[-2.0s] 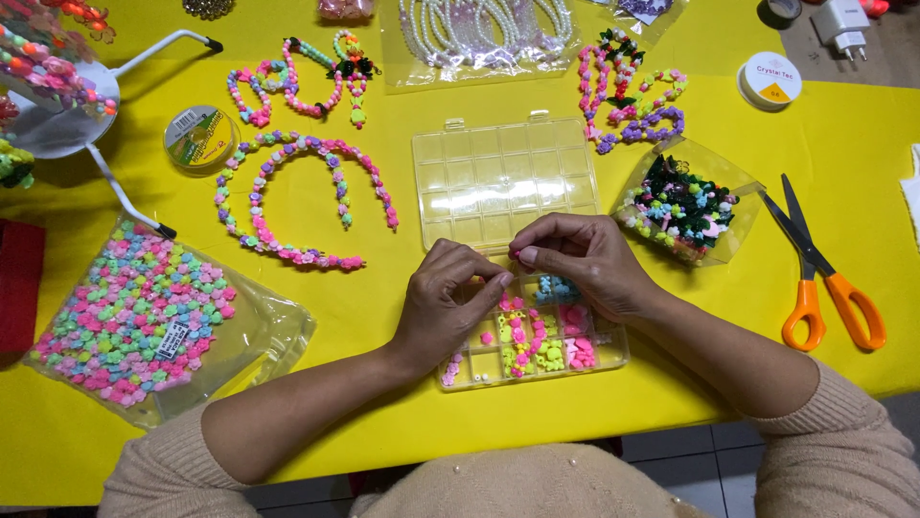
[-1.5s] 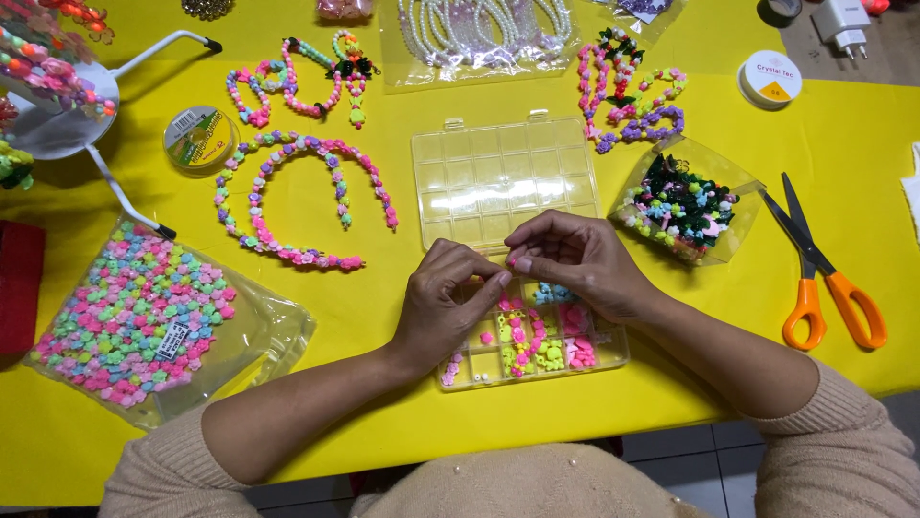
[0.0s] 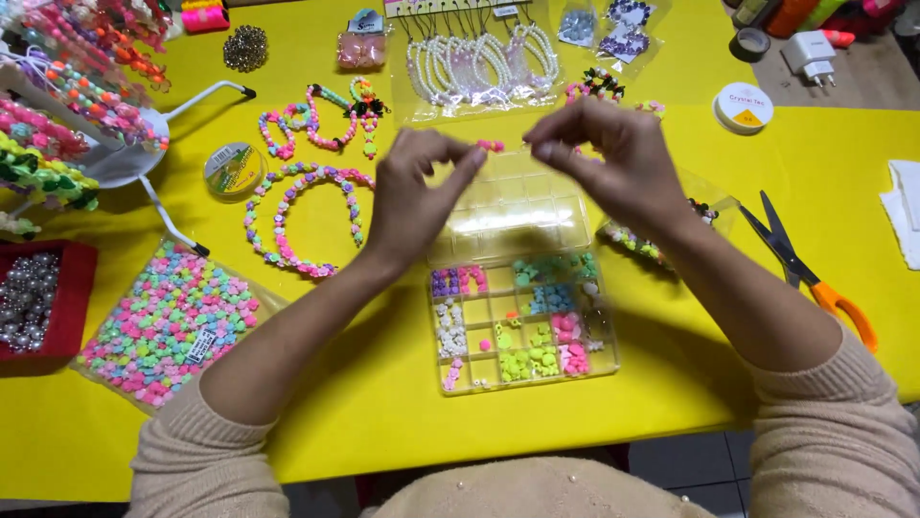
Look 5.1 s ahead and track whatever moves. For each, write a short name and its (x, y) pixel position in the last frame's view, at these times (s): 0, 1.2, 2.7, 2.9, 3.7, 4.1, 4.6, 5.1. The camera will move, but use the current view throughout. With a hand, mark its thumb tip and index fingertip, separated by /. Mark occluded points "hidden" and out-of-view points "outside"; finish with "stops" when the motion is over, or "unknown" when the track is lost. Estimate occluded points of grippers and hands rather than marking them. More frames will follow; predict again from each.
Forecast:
short strand of pink beads on clear string: (490, 147) (516, 252) (507, 248) (506, 248) (500, 235) (499, 224) (500, 225) (503, 249)
left hand: (482, 158)/(478, 167) (508, 229)/(501, 225) (486, 195)/(485, 186) (483, 192)/(483, 186) stops
right hand: (534, 157)/(533, 146) (572, 206)/(569, 198) (511, 161)/(505, 156) (513, 159)/(506, 154) (474, 289)/(478, 287) (472, 286)/(473, 280) (471, 293)/(464, 283) (484, 208)/(484, 206)

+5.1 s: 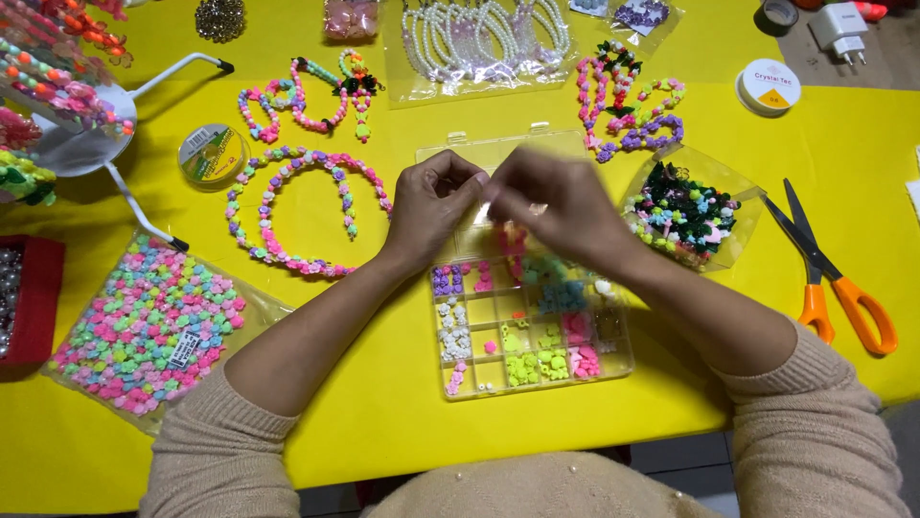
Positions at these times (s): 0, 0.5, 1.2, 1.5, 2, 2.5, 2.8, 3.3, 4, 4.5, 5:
small pink bead: hidden (511, 146) (500, 155) (504, 156) (503, 155) (500, 157) (498, 157) (493, 161) (489, 167) hidden hidden
right hand: (491, 202)/(491, 199) (509, 151)/(511, 135) (506, 154)/(497, 136) (509, 154)/(500, 141) (508, 154)/(499, 142) (506, 156)/(496, 143) (503, 156)/(495, 145) (498, 162)/(492, 141) (494, 165)/(490, 158) (495, 162)/(492, 156) (562, 178)/(558, 174)

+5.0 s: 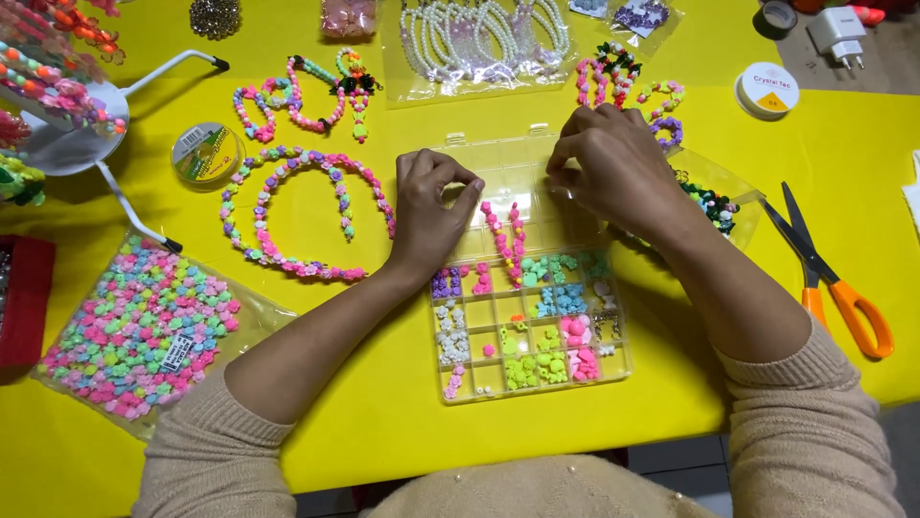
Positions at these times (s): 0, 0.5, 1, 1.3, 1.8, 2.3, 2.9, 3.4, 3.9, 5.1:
left hand: (476, 185)/(475, 185) (471, 181)/(467, 159) (479, 180)/(488, 171) (469, 176)/(482, 167) (495, 192)/(501, 188) (479, 189)/(491, 184) (482, 193)/(492, 188) (495, 209)/(494, 206) (472, 200)/(484, 195) (472, 197)/(485, 191)
right hand: (561, 182)/(557, 177) (552, 184)/(558, 186) (535, 191)/(535, 191) (522, 189)/(534, 192) (535, 186)/(533, 191) (522, 203)/(517, 204) (529, 193)/(525, 193) (520, 202)/(511, 201) (519, 212)/(502, 205) (524, 202)/(512, 202)

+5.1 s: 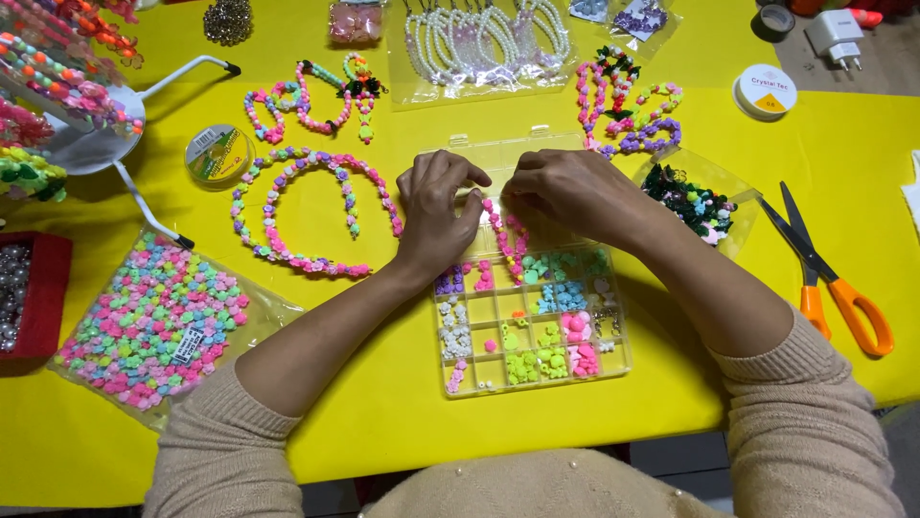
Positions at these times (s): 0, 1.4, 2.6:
left hand: (474, 196)/(486, 190) (504, 204)/(502, 198) (498, 199)/(497, 203)
right hand: (525, 201)/(513, 200) (516, 197)/(504, 192) (530, 176)/(520, 179)

